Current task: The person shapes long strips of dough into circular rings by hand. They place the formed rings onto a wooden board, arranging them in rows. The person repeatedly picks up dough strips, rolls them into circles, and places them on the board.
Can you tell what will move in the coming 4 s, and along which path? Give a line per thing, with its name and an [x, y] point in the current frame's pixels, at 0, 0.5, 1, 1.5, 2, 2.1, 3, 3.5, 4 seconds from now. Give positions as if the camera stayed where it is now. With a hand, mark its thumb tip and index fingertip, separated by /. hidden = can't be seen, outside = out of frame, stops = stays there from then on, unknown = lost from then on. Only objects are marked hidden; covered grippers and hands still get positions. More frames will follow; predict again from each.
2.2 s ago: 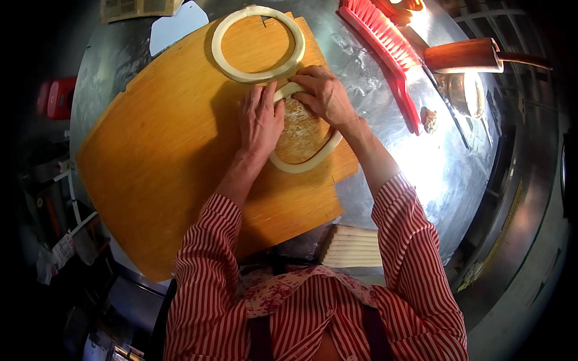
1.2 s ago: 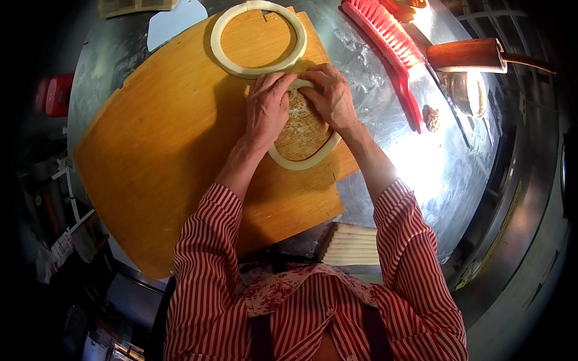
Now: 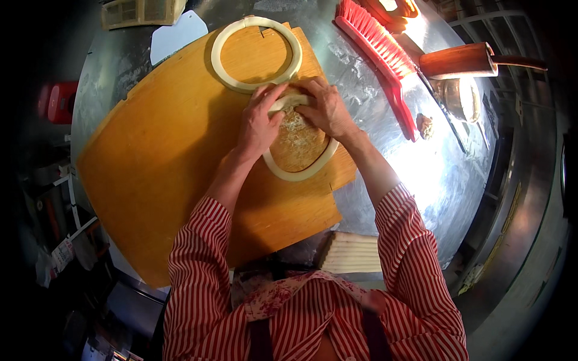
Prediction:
pale dough ring: [295, 177] [295, 176] [294, 176] [296, 176] [297, 176] [296, 176] [302, 172] stops
left hand: [283, 111]/[283, 85] [282, 109]/[283, 92] [285, 106]/[290, 89] [295, 98]/[303, 87] [279, 109]/[277, 84] [276, 113]/[272, 87] [283, 176]/[288, 166] [280, 139]/[283, 122] [274, 118]/[264, 104]
right hand: [298, 107]/[295, 91] [298, 106]/[295, 92] [304, 105]/[303, 90] [318, 106]/[319, 92] [321, 108]/[325, 94] [315, 107]/[318, 92] [330, 169]/[325, 156] [330, 121]/[336, 103] [285, 105]/[278, 91]

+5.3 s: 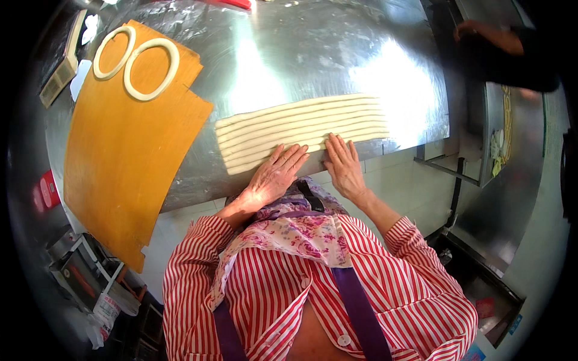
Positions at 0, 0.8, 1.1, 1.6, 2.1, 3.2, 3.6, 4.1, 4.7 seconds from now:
pale dough strip / ring: [312, 148] [287, 146] [286, 145] [289, 146] [163, 129] [71, 94] [75, 91] stops
left hand: [295, 177]/[304, 153] [244, 178]/[240, 155] [225, 175]/[222, 158] [239, 168]/[236, 157] [134, 163]/[127, 157] [80, 138]/[77, 131] [91, 123]/[89, 114] [86, 118]/[89, 110] [96, 111]/[94, 107]
right hand: [328, 163]/[327, 141] [329, 157]/[333, 137] [347, 144]/[350, 125] [353, 142]/[349, 134] [238, 107]/[235, 98] [97, 93]/[94, 95] [99, 108]/[95, 105] [91, 116]/[88, 107] [94, 104]/[89, 100]

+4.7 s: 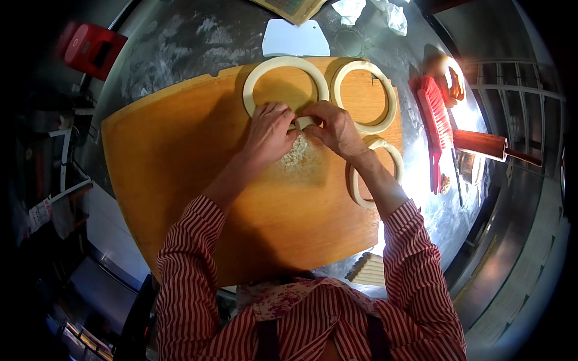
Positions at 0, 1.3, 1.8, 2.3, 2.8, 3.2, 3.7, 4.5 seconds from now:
left hand: [294, 130]/[292, 119] [285, 124]/[285, 118] [287, 125]/[287, 120] [278, 125]/[285, 108] [282, 135]/[283, 125] [288, 126]/[286, 119] [288, 126]/[288, 121] [278, 123]/[296, 93]
right hand: [309, 129]/[304, 114] [303, 123]/[302, 117] [301, 128]/[299, 119] [294, 130]/[293, 119] [306, 137]/[304, 126] [303, 127]/[302, 120] [302, 131]/[299, 122] [295, 134]/[294, 125]

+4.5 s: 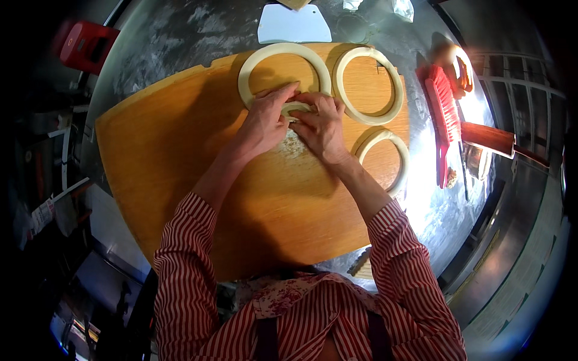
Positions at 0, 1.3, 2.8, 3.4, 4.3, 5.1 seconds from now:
pale dough strip / ring: [284, 48] [286, 48] [282, 141] [283, 137] [289, 131] [284, 120]
left hand: [278, 114]/[296, 82] [263, 91]/[256, 74] [272, 63]/[275, 46] [270, 61]/[270, 40] [275, 50]/[274, 44] [278, 97]/[276, 68]
right hand: [295, 125]/[294, 116] [314, 71]/[322, 61] [306, 68]/[304, 54] [318, 80]/[320, 56] [286, 58]/[289, 44] [358, 129]/[364, 108]

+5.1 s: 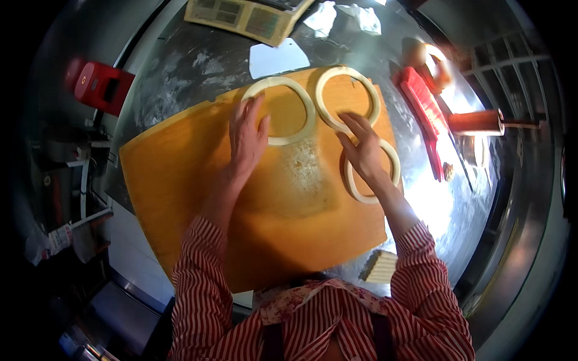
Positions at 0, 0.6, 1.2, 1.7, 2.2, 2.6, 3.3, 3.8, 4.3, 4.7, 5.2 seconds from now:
pale dough strip / ring: [283, 141] [198, 66] stops
pale dough strip / ring: hidden [384, 247] [357, 208] [362, 210] [364, 218] [245, 119] [212, 72] [208, 66] stops
left hand: [271, 118]/[266, 94] [355, 265]/[375, 253] [326, 221]/[337, 201] [312, 210]/[321, 196] [315, 211]/[315, 204] [185, 129]/[178, 122] [185, 121]/[183, 111] [211, 128]/[214, 116] [203, 111]/[211, 105] [209, 115]/[215, 108] [231, 122]/[226, 108]
right hand: [342, 135]/[343, 117] [397, 255]/[403, 243] [375, 224]/[387, 211] [392, 227]/[400, 218] [406, 233]/[410, 231] [335, 136]/[341, 131] [254, 102]/[255, 94] [231, 124]/[224, 112] [205, 112]/[214, 100] [227, 124]/[218, 103] [239, 116]/[229, 106]

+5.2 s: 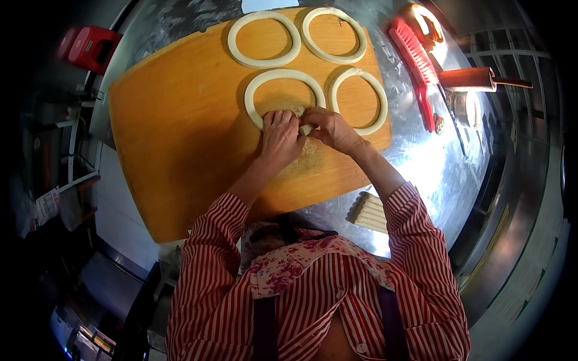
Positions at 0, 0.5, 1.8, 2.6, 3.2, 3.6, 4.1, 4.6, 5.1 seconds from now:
left hand: [301, 137]/[297, 123] [293, 137]/[293, 122] [289, 128]/[290, 121] [281, 129]/[288, 113] [287, 138]/[289, 129] [288, 130]/[289, 122] [289, 131]/[290, 126] [279, 133]/[286, 105] [288, 127]/[298, 102]
right hand: [311, 133]/[304, 122] [309, 127]/[305, 121] [302, 126]/[301, 121] [295, 130]/[297, 122] [308, 138]/[305, 128] [304, 130]/[302, 123] [302, 132]/[299, 126] [296, 133]/[298, 126] [307, 151]/[307, 132]

